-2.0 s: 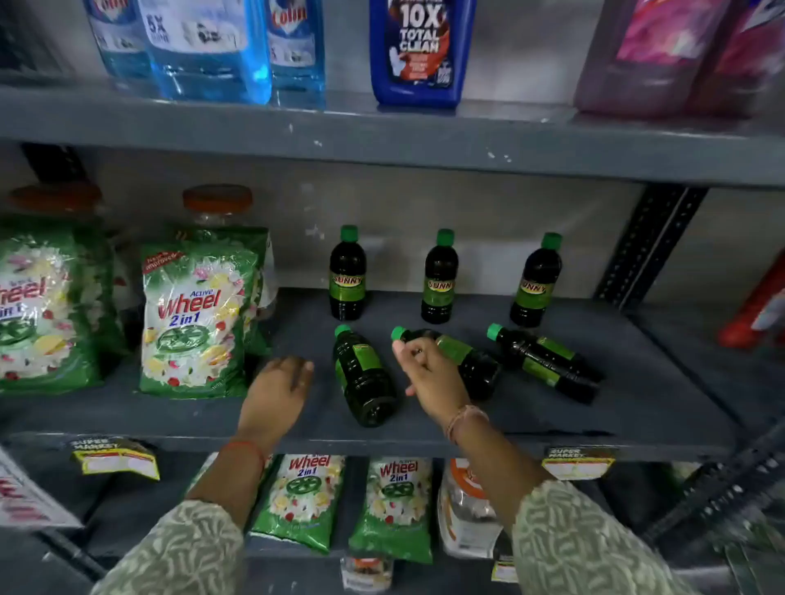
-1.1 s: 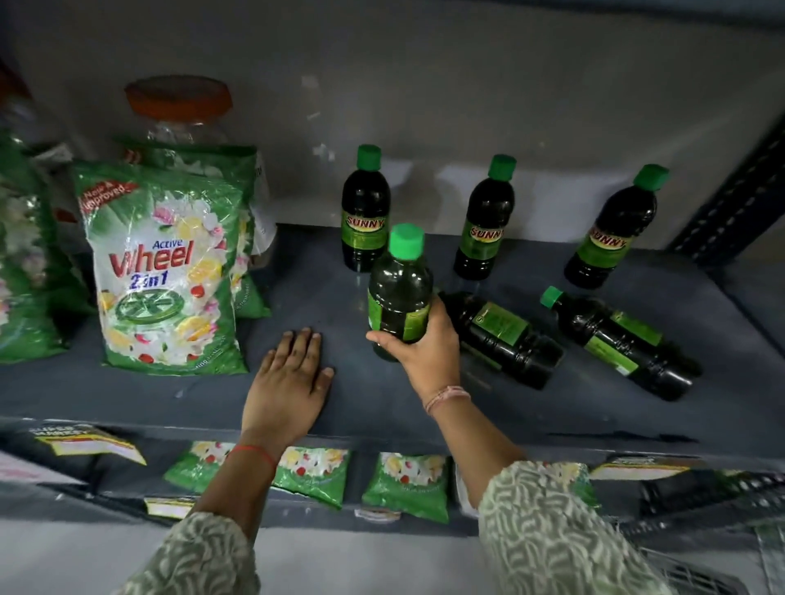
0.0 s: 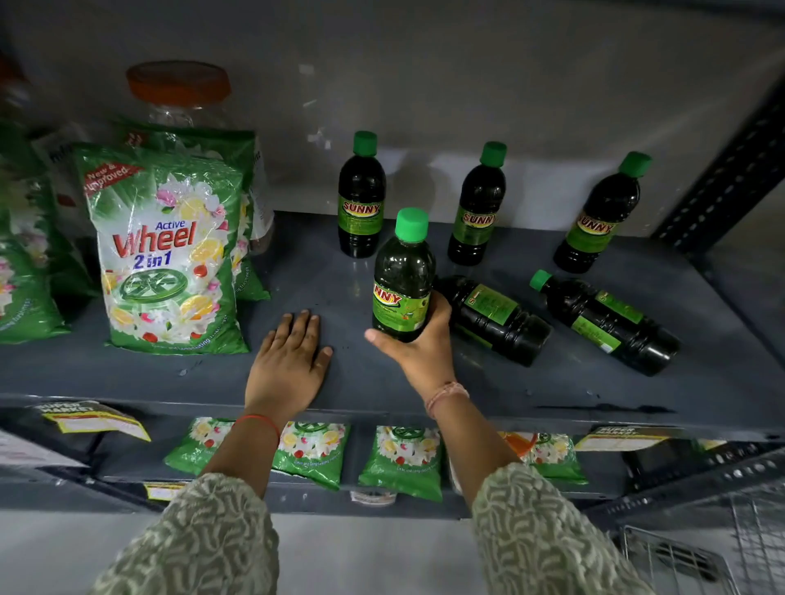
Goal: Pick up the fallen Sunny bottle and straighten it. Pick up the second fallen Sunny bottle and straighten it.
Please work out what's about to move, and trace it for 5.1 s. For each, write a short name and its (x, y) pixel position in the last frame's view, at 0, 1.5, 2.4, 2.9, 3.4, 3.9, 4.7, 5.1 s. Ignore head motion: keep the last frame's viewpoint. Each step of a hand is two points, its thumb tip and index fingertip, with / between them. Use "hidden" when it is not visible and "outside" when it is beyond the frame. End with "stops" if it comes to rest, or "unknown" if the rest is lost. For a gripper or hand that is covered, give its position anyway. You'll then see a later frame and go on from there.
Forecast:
dark Sunny bottle with green cap: (404, 278) (411, 331) stops
dark Sunny bottle with green cap: (491, 317) (491, 317) (486, 258) (487, 269) (481, 276) (480, 277) (488, 296) (491, 329)
left hand: (329, 346)/(314, 310) (325, 346)/(312, 312) (348, 345)/(334, 313) (344, 349)/(334, 313) (346, 346)/(334, 311) (346, 346)/(334, 311) (345, 347)/(333, 312) (350, 353)/(336, 320)
right hand: (365, 333)/(418, 296) (403, 399)/(421, 363) (445, 292)/(502, 279) (442, 318)/(508, 278) (459, 341)/(492, 286) (467, 343)/(481, 304) (460, 356)/(486, 325) (462, 403)/(499, 348)

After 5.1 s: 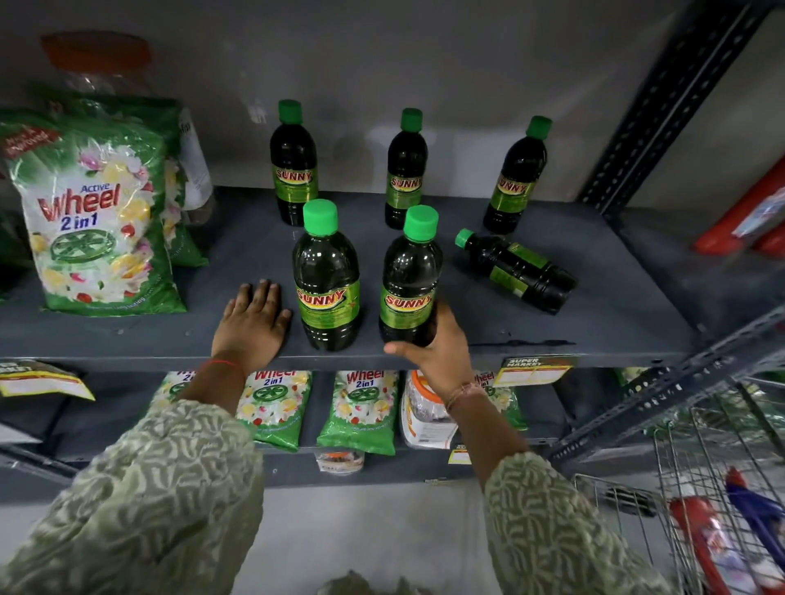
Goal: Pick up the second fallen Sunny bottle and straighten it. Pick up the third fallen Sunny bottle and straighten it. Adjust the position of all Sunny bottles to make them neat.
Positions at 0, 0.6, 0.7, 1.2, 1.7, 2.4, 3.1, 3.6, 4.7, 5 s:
dark Sunny bottle with green cap: (411, 278) (406, 282) (406, 282) (406, 282) (406, 282) (406, 282) (406, 282) (406, 282) (412, 284) (442, 285)
dark Sunny bottle with green cap: (518, 270) (507, 267) (497, 254) (482, 234) (473, 235) (469, 233) (470, 232) (480, 273) (539, 286) (588, 288)
left hand: (285, 309)/(273, 281) (292, 316)/(284, 288) (293, 318)/(285, 287) (291, 319)/(285, 289) (289, 316)/(284, 286) (291, 316)/(284, 284) (291, 313)/(285, 284) (290, 317)/(285, 286) (434, 341)/(394, 316) (461, 343)/(422, 316)
right hand: (381, 341)/(419, 295) (486, 292)/(512, 261) (478, 277)/(515, 247) (453, 267)/(493, 237) (460, 292)/(471, 260) (461, 295)/(467, 261) (434, 288)/(493, 250) (449, 329)/(476, 310) (503, 344)/(532, 314) (545, 346)/(571, 317)

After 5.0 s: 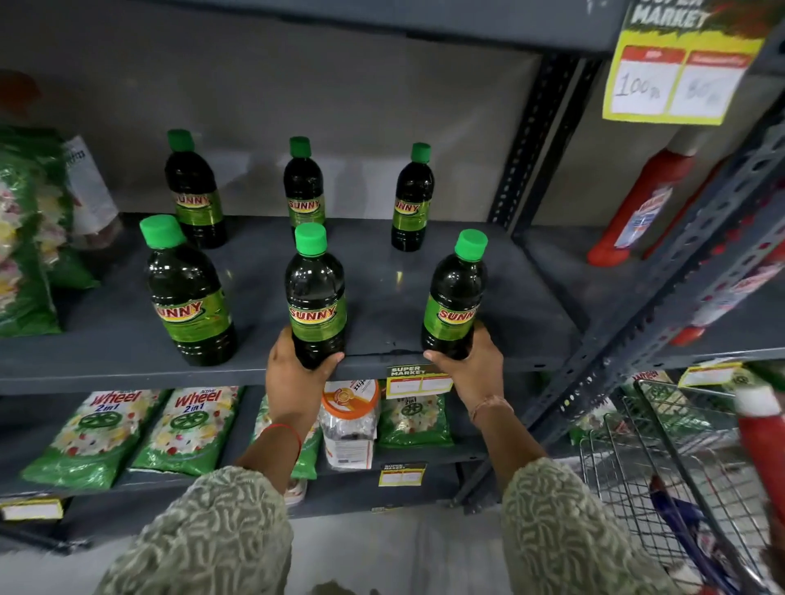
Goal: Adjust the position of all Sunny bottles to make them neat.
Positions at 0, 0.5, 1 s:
left hand: (340, 353)/(303, 328) (278, 359)/(207, 356) (223, 348)/(185, 331)
right hand: (424, 353)/(452, 325) (361, 383)/(407, 341) (291, 357)/(322, 314)

